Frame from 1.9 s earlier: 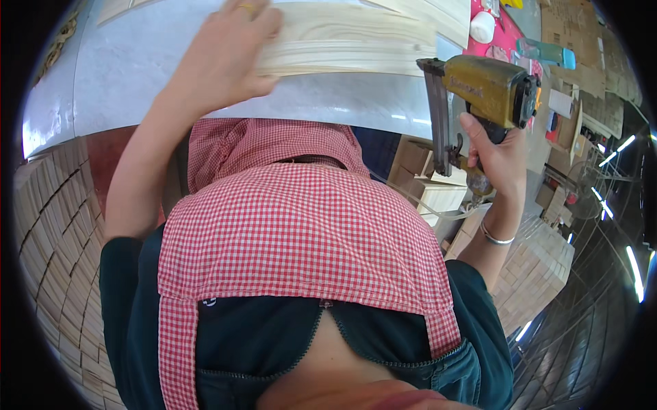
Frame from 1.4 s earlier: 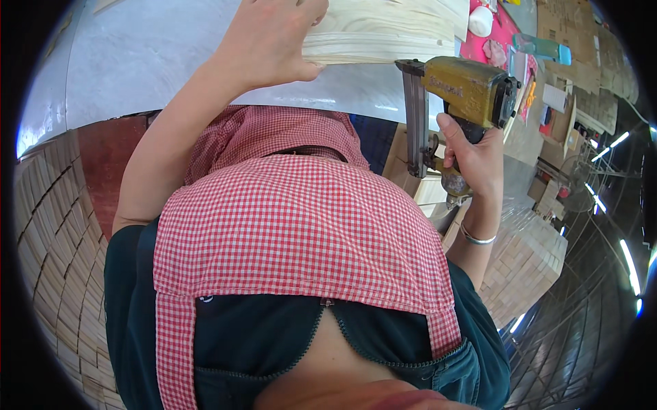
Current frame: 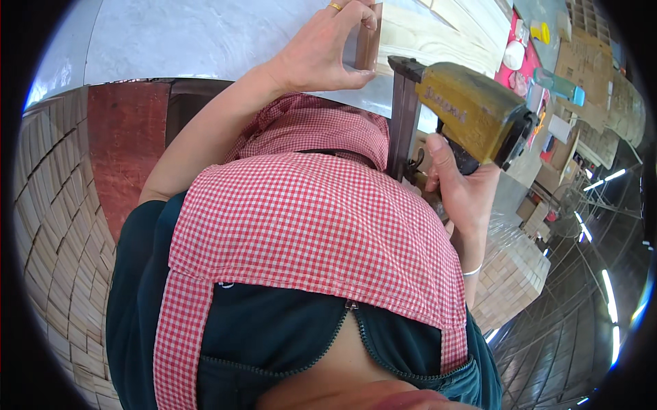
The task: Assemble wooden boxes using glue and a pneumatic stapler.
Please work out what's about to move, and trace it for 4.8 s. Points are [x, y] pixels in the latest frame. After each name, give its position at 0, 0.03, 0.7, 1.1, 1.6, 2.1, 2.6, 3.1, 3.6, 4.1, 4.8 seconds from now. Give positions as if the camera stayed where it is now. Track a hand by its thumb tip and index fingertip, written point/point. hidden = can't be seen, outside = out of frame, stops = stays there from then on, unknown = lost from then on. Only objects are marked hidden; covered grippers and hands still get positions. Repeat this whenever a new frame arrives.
yellow pneumatic stapler: [454, 123] [453, 120] [459, 97] [484, 63] [480, 49] [514, 82] [513, 80] [514, 78] [520, 120] [493, 107] [498, 107]
wooden box with bottom panel: [421, 43] [420, 40] [410, 30] [397, 42] [400, 42] [411, 50] [416, 53] [418, 54] [372, 10] [147, 66] [145, 73]
left hand: [374, 73]/[372, 32] [374, 72]/[371, 31] [366, 64]/[349, 21] [382, 47]/[354, 11] [380, 50]/[350, 14] [419, 78]/[437, 49] [421, 73]/[437, 46] [419, 71]/[437, 47] [336, 1]/outside [178, 111]/[140, 102] [204, 103]/[200, 106]
right hand: [430, 135]/[440, 127] [430, 133]/[440, 123] [433, 116]/[446, 101] [459, 72]/[469, 66] [464, 68]/[472, 69] [501, 90]/[505, 98] [501, 87]/[501, 94] [502, 84]/[504, 93] [503, 135]/[514, 127] [485, 112]/[500, 111] [488, 115]/[502, 117]

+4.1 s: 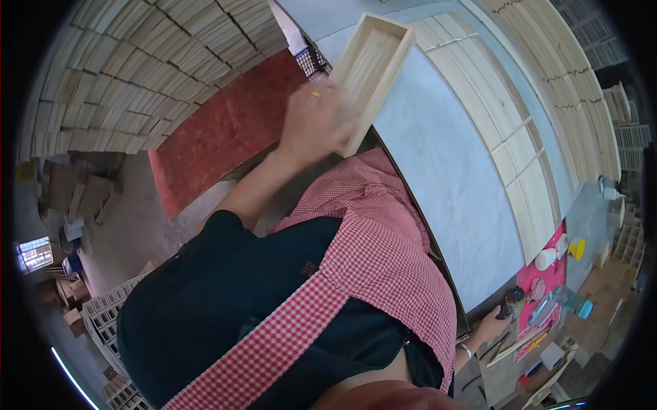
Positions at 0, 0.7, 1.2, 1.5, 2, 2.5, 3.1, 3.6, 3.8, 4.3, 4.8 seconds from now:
yellow pneumatic stapler: [507, 305] [511, 305] [513, 297] [508, 299] [506, 305] [524, 284] [521, 190] [519, 189] [520, 189] [524, 226] [504, 324]
wooden box with bottom panel: [366, 82] [356, 83] [372, 75] [359, 83] [413, 72] [411, 135] [408, 139] [407, 143] [408, 143] [411, 139] [431, 92]
left hand: [351, 118]/[343, 89] [359, 133]/[355, 132] [363, 121]/[351, 110] [352, 82]/[345, 64] [400, 78]/[410, 42] [436, 170]/[458, 137] [441, 167]/[460, 129] [438, 170]/[459, 132] [438, 171]/[460, 133] [433, 165]/[458, 128] [392, 139]/[421, 58]
right hand: [498, 307]/[511, 311] [500, 309]/[509, 317] [506, 298]/[511, 303] [500, 297]/[504, 301] [493, 311]/[502, 316] [511, 286]/[513, 289] [505, 195]/[509, 207] [504, 194]/[507, 208] [505, 193]/[507, 208] [513, 224]/[512, 238] [491, 331]/[504, 331]

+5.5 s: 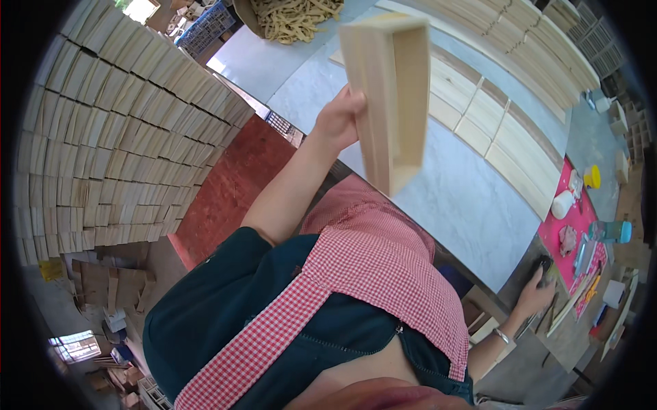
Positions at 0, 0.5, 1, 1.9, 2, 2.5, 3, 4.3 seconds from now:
wooden box with bottom panel: [387, 100] [419, 142] [502, 221] [464, 152] [462, 153] [462, 158] [455, 158] [460, 169]
cutting pliers: [547, 313] [547, 313] [547, 313] [569, 310] [567, 298] [485, 232] [433, 207] [434, 188]
left hand: [370, 109]/[386, 82] [377, 106]/[404, 106] [413, 160]/[451, 110] [446, 122]/[437, 90] [446, 123]/[436, 90] [455, 132]/[441, 102] [453, 130]/[437, 101] [445, 156]/[431, 121]
right hand: [540, 272]/[551, 275] [444, 193]/[450, 176] [491, 207]/[499, 191] [557, 307]/[557, 303] [556, 304]/[554, 301] [469, 242]/[460, 241] [416, 236]/[420, 235] [439, 207]/[447, 191]

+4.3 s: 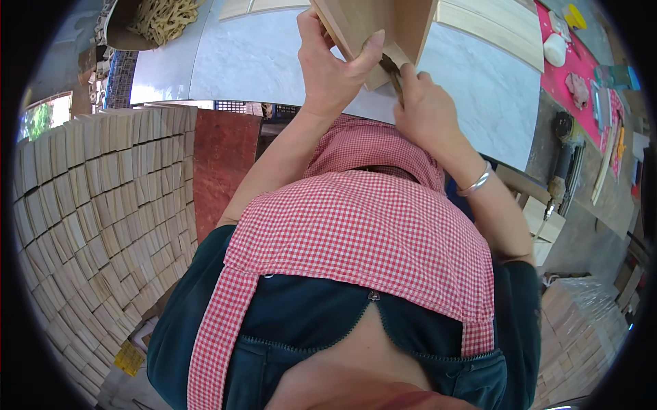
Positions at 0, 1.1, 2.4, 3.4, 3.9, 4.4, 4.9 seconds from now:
wooden box with bottom panel: [378, 29] [269, 42] [235, 253] [225, 260] [222, 270] stops
cutting pliers: [393, 77] [587, 167] hidden hidden hidden hidden hidden
folding wooden frame strip: hidden hidden hidden hidden outside [356, 5] outside
left hand: [376, 32]/[336, 5] [234, 33]/[244, 42] [261, 246]/[262, 247] [252, 267]/[252, 267] [232, 241]/[223, 241] [240, 35]/[237, 8] [256, 32]/[257, 30]
right hand: [411, 95]/[412, 73] [585, 169]/[589, 168] [538, 24]/[543, 24] outside [499, 30]/[498, 13] [505, 52]/[504, 39] [503, 25]/[503, 17]

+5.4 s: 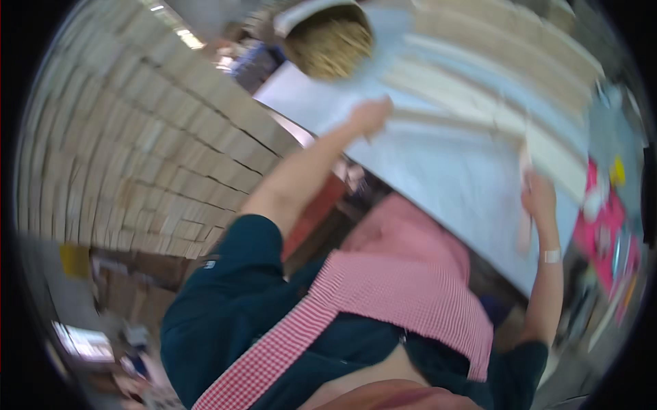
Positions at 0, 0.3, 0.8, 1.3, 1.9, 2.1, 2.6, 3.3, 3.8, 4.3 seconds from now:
folding wooden frame strip: [467, 125] [471, 128] [464, 177] [467, 183] [458, 160] [456, 155] [474, 177] [479, 188] [455, 187] [451, 188]
left hand: [383, 119]/[385, 115] [398, 116]/[402, 113] [426, 134]/[427, 128] [412, 176]/[426, 140] [407, 174]/[418, 131] [408, 179]/[419, 133] [409, 180]/[426, 142] [418, 185]/[431, 141] [402, 178]/[419, 135] [402, 178]/[417, 135]
right hand: [530, 187]/[528, 178] [505, 192]/[503, 190] [454, 186]/[463, 187] [452, 198]/[463, 201] [415, 173]/[430, 178] [409, 173]/[426, 179] [410, 166]/[426, 173] [425, 187]/[416, 177] [367, 84]/[369, 79] [348, 46]/[352, 46]

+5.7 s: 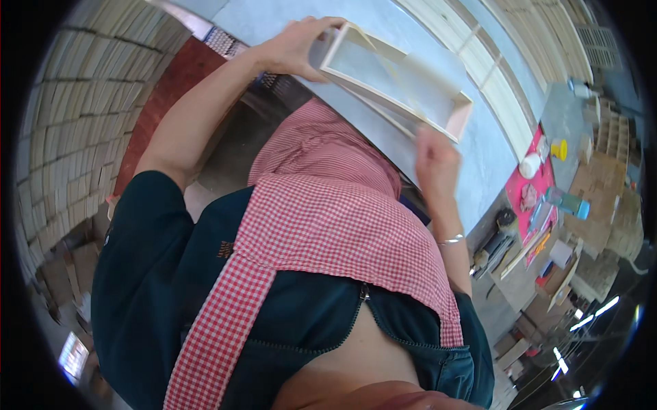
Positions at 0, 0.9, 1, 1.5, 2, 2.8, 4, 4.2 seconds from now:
folding wooden frame strip: [396, 82] [393, 85] [393, 86] [396, 86] [394, 85] [424, 108] stops
tan rubber band: [385, 90] [370, 57] stops
white glue bottle with red nozzle: [531, 165] [531, 165] [531, 165] [531, 165] [531, 165] [532, 165] [426, 119] [424, 116]
left hand: [323, 80]/[346, 26] [315, 42]/[332, 24] [310, 50]/[327, 34] [312, 67]/[314, 60] [306, 67]/[310, 63] [335, 41]/[334, 36] [315, 47]/[323, 47] [313, 44]/[321, 46]
right hand: [422, 136]/[422, 136] [371, 73]/[394, 45] [365, 73]/[388, 46] [365, 69]/[388, 44] [461, 115]/[473, 109] [524, 157]/[530, 166] [416, 125]/[450, 111] [411, 124]/[449, 108]

